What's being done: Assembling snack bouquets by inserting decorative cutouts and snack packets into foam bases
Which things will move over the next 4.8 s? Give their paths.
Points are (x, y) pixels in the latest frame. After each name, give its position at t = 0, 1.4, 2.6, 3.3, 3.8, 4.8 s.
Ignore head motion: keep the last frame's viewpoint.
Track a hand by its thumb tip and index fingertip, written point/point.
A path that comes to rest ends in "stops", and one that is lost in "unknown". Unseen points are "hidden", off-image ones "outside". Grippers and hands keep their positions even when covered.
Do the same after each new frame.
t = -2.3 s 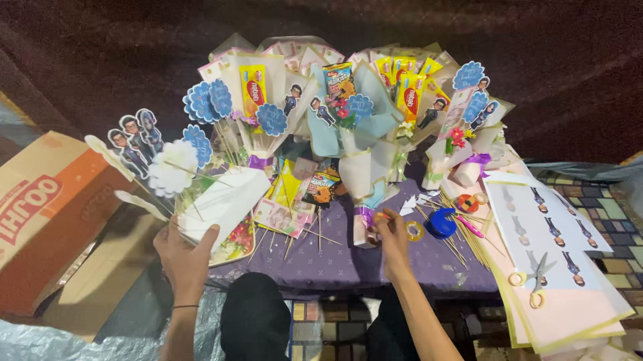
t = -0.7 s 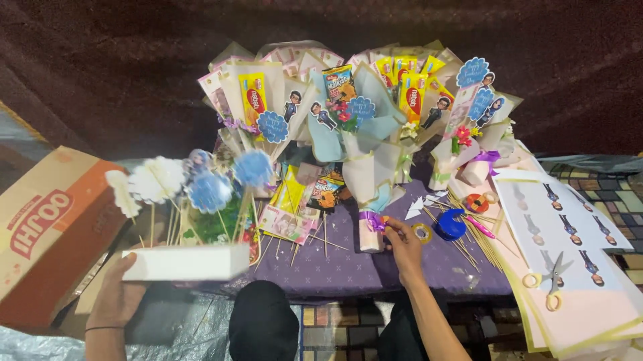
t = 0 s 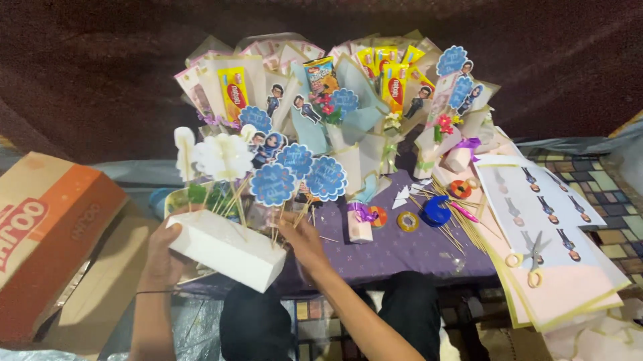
white foam block: (227, 249) (244, 221) (221, 219) (218, 218) (245, 217) (252, 213)
bunch of paper toppers on skewers: (311, 170) (356, 158) (311, 140) (283, 189) (272, 187) (272, 187)
cartoon men cutouts on skewers: (260, 147) (298, 137) (257, 118) (238, 121) (297, 128) hidden
cartoon woman cutout on skewer: (273, 147) (313, 138) (272, 125) (252, 123) (311, 136) hidden
blue scalloped sign on skewer: (224, 157) (258, 146) (223, 139) (200, 140) (262, 142) (279, 141)
left hand: (177, 225)/(191, 205) (243, 230)/(252, 216) (225, 229)/(233, 214) (214, 226)/(225, 210) (249, 227)/(260, 215) (259, 225)/(266, 212)
right hand: (283, 226)/(281, 218) (328, 186)/(323, 188) (326, 180)/(313, 178) (300, 226)/(306, 224) (286, 207)/(283, 209) (313, 175)/(307, 171)

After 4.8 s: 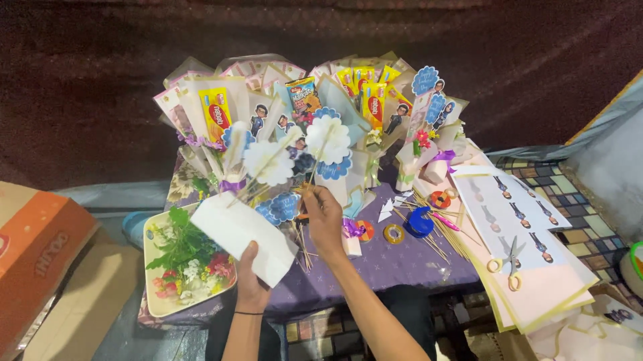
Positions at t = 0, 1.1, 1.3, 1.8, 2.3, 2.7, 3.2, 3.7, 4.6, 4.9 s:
white foam block: (244, 237) (258, 240) (261, 243) (277, 252) (267, 256) (256, 256) (257, 254) (235, 253) (218, 251) (220, 252)
bunch of paper toppers on skewers: (278, 209) (278, 209) (278, 209) (278, 209) (278, 209) (278, 209) (278, 209) (278, 209) (277, 205) (267, 200)
cartoon men cutouts on skewers: hidden (319, 156) (321, 156) (318, 156) (289, 153) (261, 153) (263, 151) (201, 149) (169, 150) (174, 151)
cartoon woman cutout on skewer: hidden (334, 164) (336, 163) (328, 154) (310, 166) (296, 174) (291, 187) hidden hidden hidden
blue scalloped sign on skewer: (268, 162) (282, 167) (289, 171) (302, 186) (251, 180) (219, 186) (216, 182) (156, 199) (127, 205) (132, 204)
left hand: (252, 249)/(257, 235) (258, 252)/(269, 241) (261, 253)/(272, 243) (260, 250)/(272, 235) (235, 253)/(247, 235) (214, 258)/(233, 239) (214, 253)/(236, 236) (190, 266)/(209, 244) (170, 269)/(190, 248) (173, 268)/(194, 244)
right hand: (307, 194)/(300, 191) (281, 195)/(283, 198) (284, 197)/(284, 194) (284, 201)/(290, 193) (294, 190)/(293, 194) (297, 220)/(301, 220) (293, 210)/(293, 214) (290, 227)/(304, 237) (308, 249)/(310, 221) (303, 239)/(302, 211)

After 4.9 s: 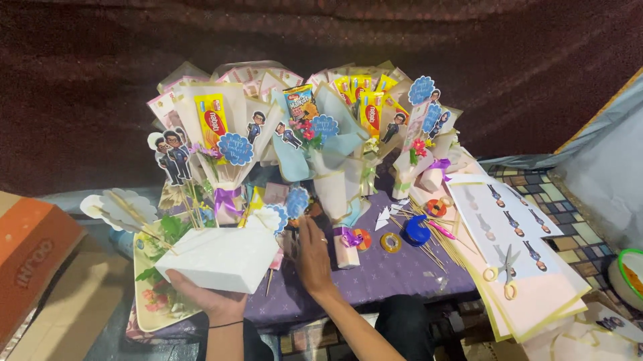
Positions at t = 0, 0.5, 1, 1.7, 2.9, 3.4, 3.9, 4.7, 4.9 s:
white foam block: (218, 259) (219, 257) (217, 256) (221, 255) (219, 257) (220, 258) (223, 256) (263, 263) (273, 267)
cartoon men cutouts on skewers: (173, 155) (176, 155) (173, 154) (179, 154) (176, 156) (179, 156) (189, 149) (283, 157) (304, 163)
cartoon woman cutout on skewer: hidden hidden hidden (286, 216) (275, 226) (288, 214) (289, 218) hidden hidden
blue scalloped sign on skewer: (128, 210) (130, 206) (128, 207) (133, 206) (130, 208) (133, 207) (142, 200) (226, 188) (247, 191)
left hand: (170, 276)/(191, 251) (172, 274)/(192, 255) (170, 275)/(190, 254) (175, 272)/(196, 254) (173, 273)/(195, 253) (174, 274)/(192, 254) (178, 268)/(195, 249) (220, 256)/(242, 241) (230, 255)/(255, 242)
right hand: (302, 246)/(302, 217) (295, 253)/(294, 232) (304, 250)/(300, 237) (296, 236)/(300, 224) (290, 247)/(296, 247) (295, 241)/(298, 247) (302, 239)/(304, 239) (274, 218)/(275, 209) (271, 216)/(276, 218)

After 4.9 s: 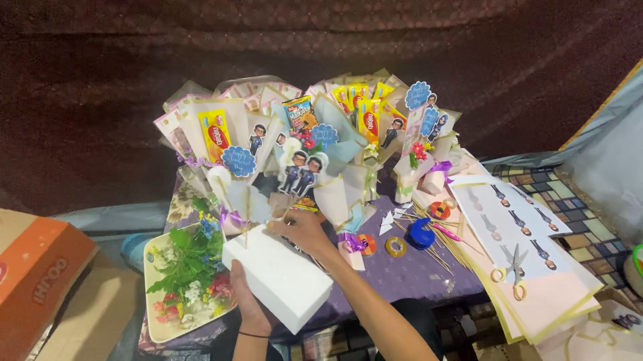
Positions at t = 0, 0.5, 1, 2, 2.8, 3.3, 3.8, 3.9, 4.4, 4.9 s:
white foam block: (277, 277) (280, 282) (281, 289) (247, 285) (249, 285) (285, 292) (282, 287) (284, 290) (292, 296) (289, 293)
cartoon men cutouts on skewers: (303, 172) (316, 177) (319, 177) (307, 161) (283, 226) hidden hidden hidden hidden hidden
blue scalloped sign on skewer: (248, 203) (268, 201) (272, 207) (183, 219) (182, 215) (281, 207) (315, 180) (307, 178) (240, 188) (266, 175)
left hand: (234, 266)/(259, 253) (238, 263)/(253, 254) (238, 268)/(257, 252) (216, 278)/(234, 261) (222, 272)/(241, 255) (246, 266)/(264, 250) (245, 265)/(268, 248) (245, 265)/(268, 250) (249, 265)/(275, 251) (243, 313)/(268, 295)
right hand: (273, 226)/(278, 228) (278, 228)/(283, 236) (285, 230)/(284, 229) (296, 224)/(310, 235) (297, 255)/(309, 261) (274, 247)/(276, 235) (282, 228)/(281, 230) (285, 225)/(286, 231) (274, 234)/(274, 232) (281, 213)/(282, 224)

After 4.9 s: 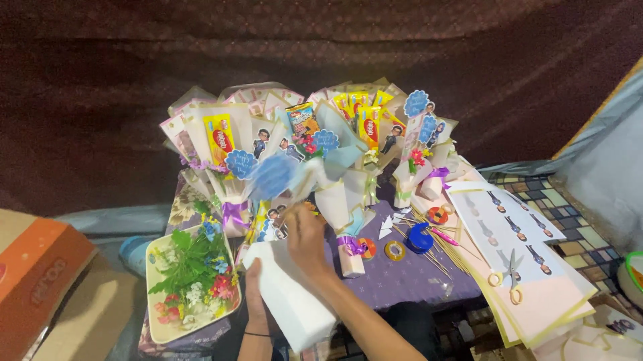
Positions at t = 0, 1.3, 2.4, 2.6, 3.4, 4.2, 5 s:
white foam block: (290, 294) (262, 274) (176, 247) (125, 221) (176, 190) (190, 196) (190, 196)
bunch of paper toppers on skewers: (273, 225) (273, 225) (273, 225) (273, 225) (263, 200) (277, 212) (288, 226)
blue scalloped sign on skewer: (273, 175) (268, 228) (268, 228) (268, 228) hidden hidden hidden
left hand: (245, 313)/(269, 295) (214, 272)/(232, 254) (190, 276)/(157, 277) (129, 243)/(108, 248) (166, 203)/(166, 203) (170, 199)/(165, 195) (295, 253)/(296, 266)
right hand: (287, 212)/(287, 223) (317, 240)/(305, 239) (232, 295)/(230, 253) (258, 287)/(258, 254) (304, 274)/(299, 254) (313, 269)/(309, 252) (305, 268)/(303, 261)

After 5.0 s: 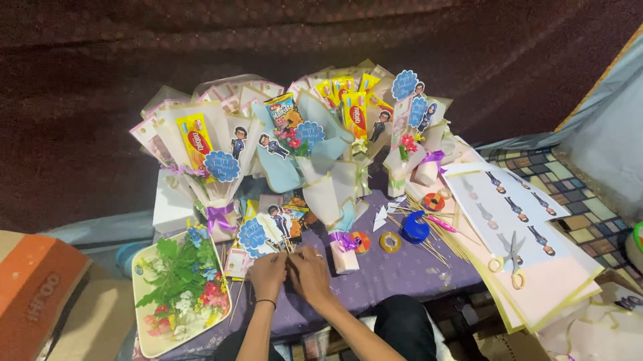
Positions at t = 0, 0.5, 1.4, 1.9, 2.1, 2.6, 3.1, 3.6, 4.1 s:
left hand: (282, 254)/(285, 266) (274, 258)/(279, 261) (277, 262)/(279, 262) (276, 260)/(279, 259) (274, 262)/(278, 264) (266, 262)/(271, 258) (254, 254)/(261, 259) (266, 256)/(264, 260) (269, 257)/(274, 257)
right hand: (292, 268)/(290, 261) (287, 264)/(284, 256) (290, 258)/(290, 258) (284, 258)/(282, 258) (282, 259)/(280, 261) (293, 252)/(293, 257) (292, 261)/(296, 262) (301, 247)/(305, 248) (299, 253)/(299, 257)

